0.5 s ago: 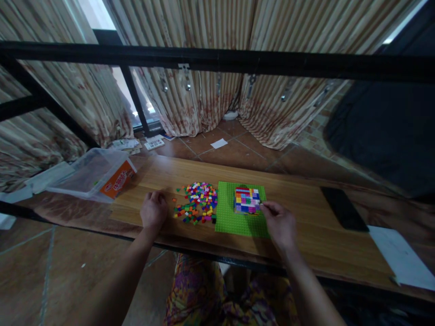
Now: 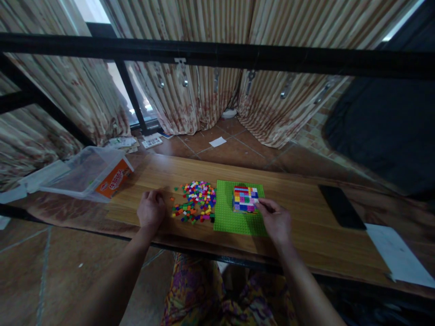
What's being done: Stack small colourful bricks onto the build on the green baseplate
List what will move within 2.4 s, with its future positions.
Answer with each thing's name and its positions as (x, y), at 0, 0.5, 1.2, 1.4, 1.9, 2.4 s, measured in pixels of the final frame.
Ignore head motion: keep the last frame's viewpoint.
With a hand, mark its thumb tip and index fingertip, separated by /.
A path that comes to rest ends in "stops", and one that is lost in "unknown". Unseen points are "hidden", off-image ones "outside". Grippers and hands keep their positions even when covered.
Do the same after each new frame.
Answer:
right hand: (257, 202)/(257, 201) (259, 203)/(259, 201) (259, 202)/(260, 202) (259, 202)/(260, 202) (240, 217)/(239, 216) (206, 218)/(203, 221)

